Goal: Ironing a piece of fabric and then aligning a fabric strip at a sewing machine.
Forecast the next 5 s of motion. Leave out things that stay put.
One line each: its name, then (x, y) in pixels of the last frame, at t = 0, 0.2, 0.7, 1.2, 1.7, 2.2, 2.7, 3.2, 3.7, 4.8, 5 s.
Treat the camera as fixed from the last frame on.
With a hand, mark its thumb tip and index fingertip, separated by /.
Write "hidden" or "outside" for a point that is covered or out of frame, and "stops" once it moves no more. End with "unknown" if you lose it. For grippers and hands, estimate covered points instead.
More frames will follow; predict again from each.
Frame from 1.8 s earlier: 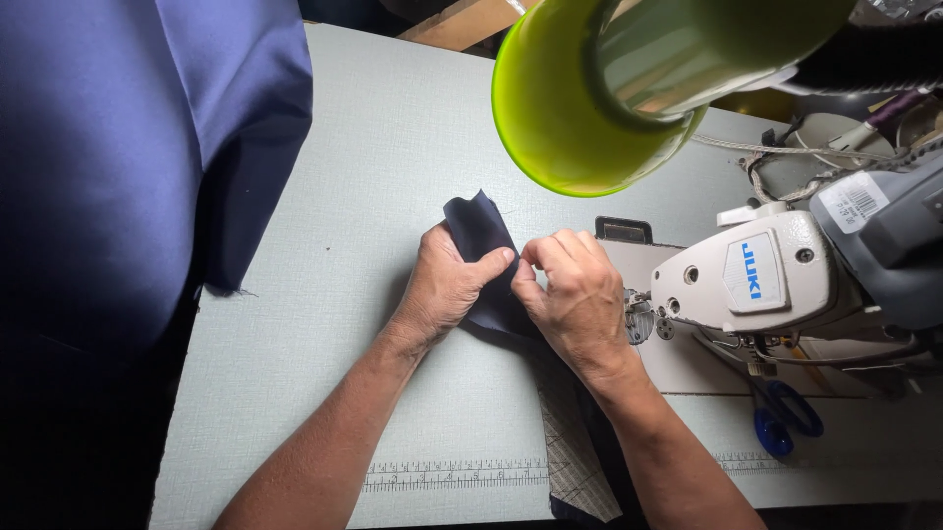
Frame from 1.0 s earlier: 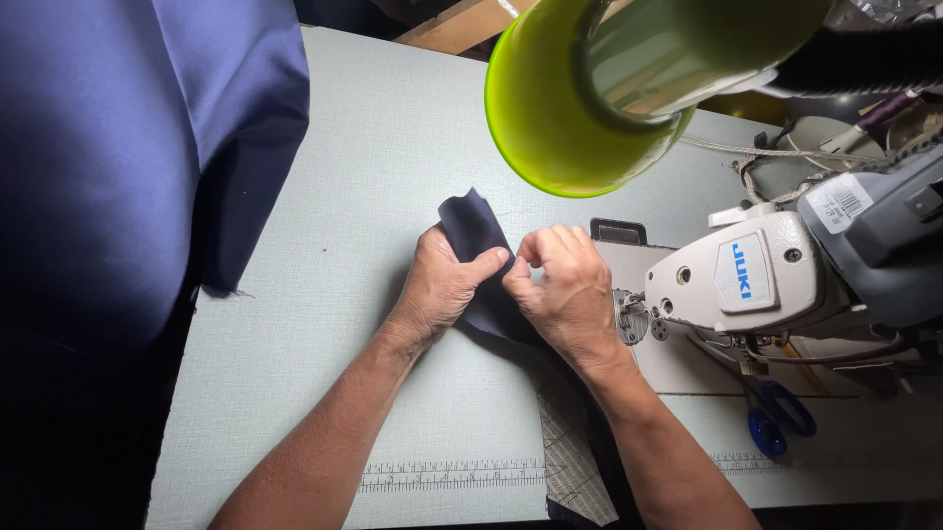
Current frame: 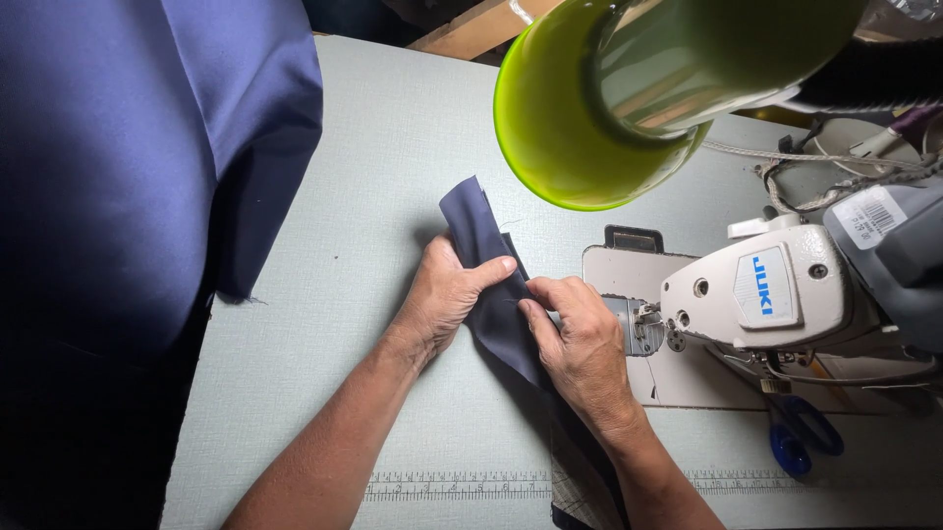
right hand: (524, 300)/(526, 290) (529, 301)/(529, 291) (528, 305)/(528, 295) (525, 257)/(524, 261) (535, 263)/(537, 270) (531, 260)/(533, 268) (531, 256)/(529, 260) (540, 255)/(540, 260) (528, 254)/(531, 262) (529, 255)/(531, 263) (539, 255)/(541, 262)

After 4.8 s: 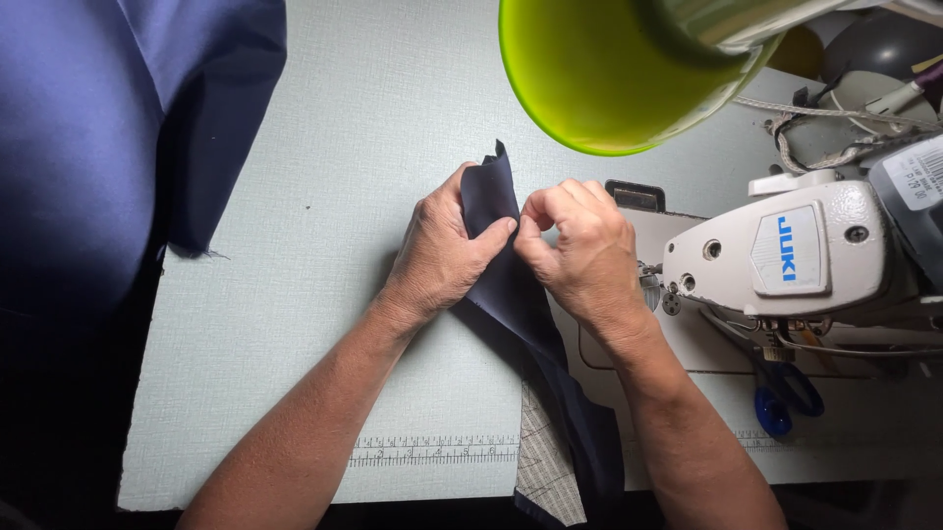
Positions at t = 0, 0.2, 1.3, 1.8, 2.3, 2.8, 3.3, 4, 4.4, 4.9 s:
navy fabric strip with patterned lining: (528, 314) (527, 314) (525, 314) (508, 322) (506, 309) (526, 303) (525, 314) (527, 317) (519, 316) (531, 322)
left hand: (508, 221)/(495, 200) (507, 219)/(491, 198) (505, 215)/(491, 194) (513, 222)/(497, 190) (493, 177)/(480, 168) (500, 206)/(486, 176) (493, 207)/(476, 172) (506, 224)/(493, 186) (496, 220)/(480, 183) (507, 225)/(491, 183)
right hand: (527, 215)/(529, 223) (538, 215)/(540, 222) (536, 217)/(534, 226) (534, 229)/(525, 246) (514, 254)/(517, 219) (552, 221)/(541, 210) (539, 236)/(569, 200) (513, 227)/(500, 237) (519, 234)/(513, 232) (526, 232)/(525, 240)

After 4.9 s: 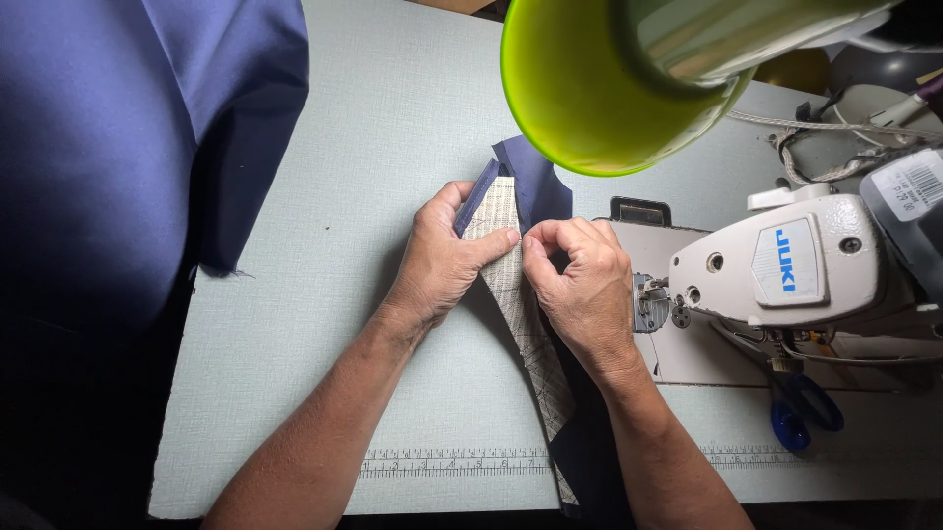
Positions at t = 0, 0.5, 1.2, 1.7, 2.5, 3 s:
left hand: (511, 233)/(495, 195) (517, 234)/(501, 185) (513, 233)/(489, 181) (509, 229)/(483, 179) (513, 233)/(488, 176) (518, 236)/(494, 179)
right hand: (530, 239)/(529, 248) (525, 235)/(539, 248) (537, 240)/(536, 248) (546, 242)/(551, 251) (533, 234)/(538, 246) (535, 241)/(538, 250)

